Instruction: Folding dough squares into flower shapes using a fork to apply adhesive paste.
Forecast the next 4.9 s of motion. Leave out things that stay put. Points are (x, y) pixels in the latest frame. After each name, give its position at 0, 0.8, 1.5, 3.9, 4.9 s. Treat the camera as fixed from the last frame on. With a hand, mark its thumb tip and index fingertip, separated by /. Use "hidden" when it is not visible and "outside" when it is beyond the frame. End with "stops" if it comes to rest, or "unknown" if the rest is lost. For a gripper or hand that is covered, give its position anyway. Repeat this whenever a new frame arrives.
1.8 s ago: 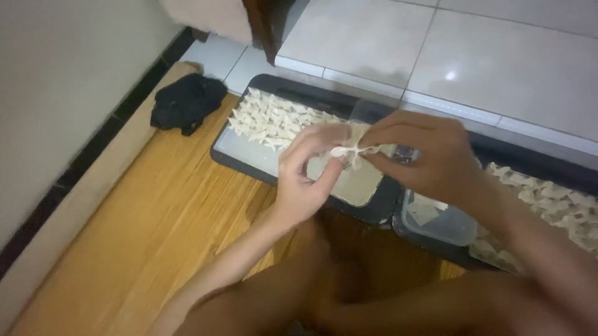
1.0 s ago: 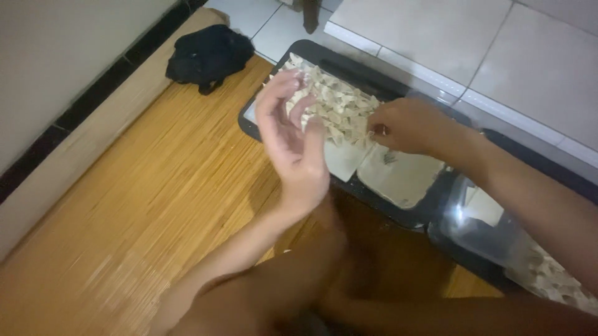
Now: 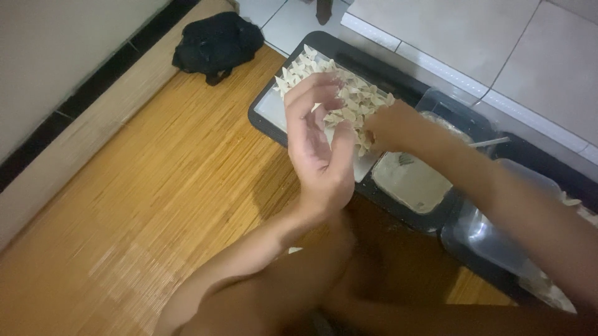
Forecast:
pale dough square: hidden hidden (504, 216) hidden (435, 142)
left hand: (344, 124)/(338, 95) (350, 129)/(344, 92) (452, 168)/(473, 144) (435, 114)/(447, 123) (442, 139)/(452, 139)
right hand: (376, 145)/(374, 143) (365, 145)/(368, 142) (513, 198)/(515, 189) (428, 149)/(437, 150) (460, 137)/(465, 133)

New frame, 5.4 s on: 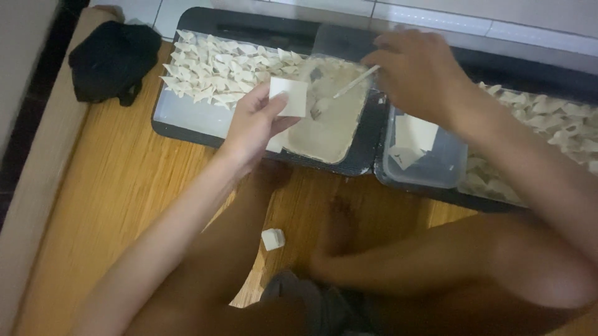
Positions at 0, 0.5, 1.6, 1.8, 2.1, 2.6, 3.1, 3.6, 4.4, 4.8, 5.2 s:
pale dough square: (288, 97) (289, 113) (289, 118) (289, 118) (292, 119) (293, 119) (287, 117) (288, 98) (289, 96) (273, 90) (271, 101)
metal fork: (346, 89) (346, 96) (364, 79) (353, 86) (350, 88) (345, 99) (362, 77) (353, 65) (338, 88) (364, 63) (372, 75)
left hand: (284, 97)/(297, 87) (286, 113)/(294, 101) (280, 111)/(286, 104) (280, 112)/(288, 109) (282, 113)/(290, 106) (285, 114)/(291, 108) (277, 111)/(286, 106) (272, 101)/(283, 86) (272, 94)/(276, 80) (257, 91)/(264, 80) (257, 101)/(266, 89)
right hand: (380, 74)/(364, 57) (391, 88)/(373, 81) (385, 63)/(396, 73) (378, 74)/(387, 89) (372, 82)/(380, 90) (358, 86)/(368, 95) (390, 62)/(394, 74) (385, 64)/(378, 66) (370, 88)/(364, 87) (394, 63)/(387, 67) (393, 71)/(403, 87)

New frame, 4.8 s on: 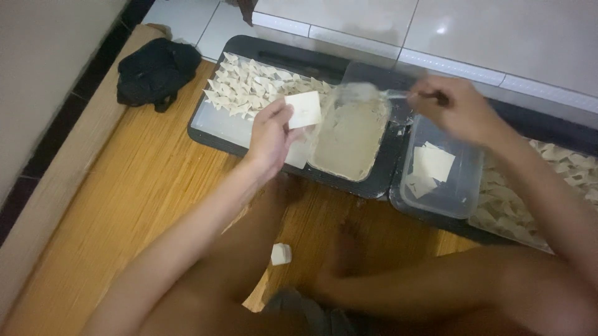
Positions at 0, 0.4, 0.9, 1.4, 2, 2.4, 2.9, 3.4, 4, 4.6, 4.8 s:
pale dough square: (303, 109) (300, 118) (309, 136) (310, 137) (308, 133) (315, 118) (315, 108) (309, 106) (303, 114) (304, 126) (304, 129)
metal fork: (389, 94) (393, 106) (370, 115) (364, 124) (383, 113) (381, 100) (373, 102) (387, 95) (383, 117) (374, 120) (368, 126)
left hand: (290, 108)/(296, 99) (288, 117)/(297, 108) (298, 129)/(301, 123) (299, 127)/(303, 122) (298, 126)/(300, 122) (305, 112)/(308, 104) (302, 107)/(307, 93) (297, 104)/(304, 94) (291, 112)/(296, 96) (294, 123)/(298, 113) (294, 124)/(299, 115)
right hand: (414, 97)/(408, 100) (412, 105)/(420, 120) (390, 114)/(397, 120) (382, 118)/(392, 133) (402, 109)/(404, 117) (410, 101)/(401, 106) (400, 106)/(390, 100) (416, 95)/(407, 96) (402, 114)/(404, 120) (390, 113)/(401, 130) (385, 120)/(394, 138)

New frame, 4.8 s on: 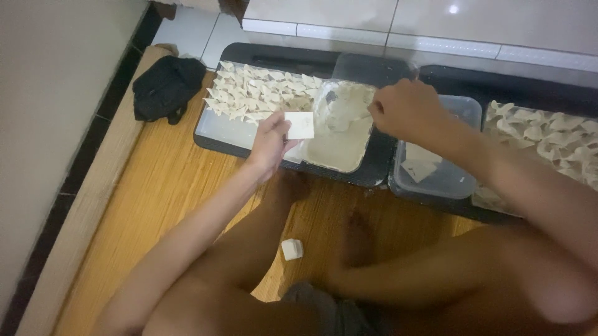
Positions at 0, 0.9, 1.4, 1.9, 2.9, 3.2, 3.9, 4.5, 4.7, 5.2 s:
pale dough square: (299, 125) (296, 123) (309, 115) (321, 134) (312, 93) (320, 79) (354, 70) (353, 93) (359, 93) (360, 92)
metal fork: (361, 115) (383, 98) (379, 101) (364, 117) (402, 62) (366, 116) (369, 121) stops
left hand: (287, 120)/(293, 112) (286, 121)/(293, 110) (297, 116)/(305, 92) (311, 129)/(328, 109) (300, 108)/(307, 75) (303, 92)/(307, 51) (346, 99)/(333, 46) (353, 108)/(337, 61) (361, 111)/(344, 64) (366, 110)/(352, 70)
right hand: (377, 107)/(388, 123) (390, 88)/(404, 107) (388, 79)/(377, 85) (393, 86)/(385, 91) (432, 52)/(420, 56) (379, 103)/(379, 99) (372, 64)/(368, 51) (376, 79)/(365, 71) (383, 71)/(374, 67) (380, 74)/(374, 70)

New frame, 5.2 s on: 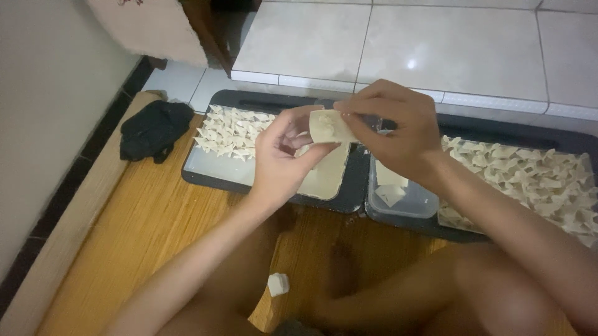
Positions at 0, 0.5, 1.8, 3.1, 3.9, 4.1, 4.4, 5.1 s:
pale dough square: (331, 127) (329, 119) (319, 106) (326, 106) (317, 116) (320, 121) (325, 122) (327, 118)
left hand: (337, 141)/(324, 111) (328, 127)/(319, 109) (318, 112)/(300, 101) (313, 127)/(300, 81) (326, 136)/(304, 101) (325, 134)/(310, 109) (327, 130)/(314, 108) (328, 123)/(316, 99)
right hand: (345, 113)/(340, 110) (348, 120)/(339, 99) (335, 129)/(329, 113) (344, 118)/(341, 87) (332, 142)/(329, 90) (335, 136)/(333, 97) (340, 126)/(338, 104) (341, 119)/(342, 103)

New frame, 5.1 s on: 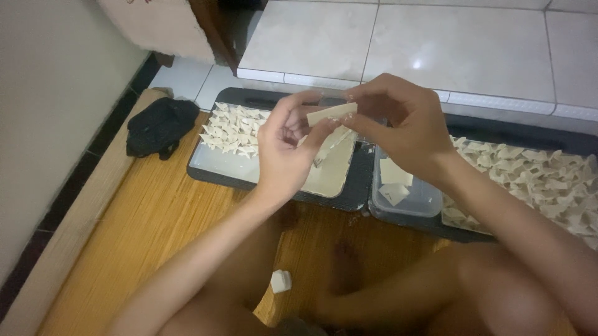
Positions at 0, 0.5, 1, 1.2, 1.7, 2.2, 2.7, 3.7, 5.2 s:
left hand: (333, 120)/(322, 96) (336, 118)/(321, 90) (331, 115)/(317, 90) (330, 114)/(312, 91) (329, 120)/(308, 93) (327, 120)/(307, 97) (329, 126)/(307, 97) (321, 119)/(291, 91) (333, 122)/(300, 88)
right hand: (346, 116)/(347, 100) (348, 111)/(349, 96) (350, 109)/(357, 94) (348, 110)/(355, 99) (340, 122)/(346, 118) (345, 126)/(346, 117) (344, 132)/(344, 108) (353, 119)/(348, 107) (348, 135)/(353, 116)

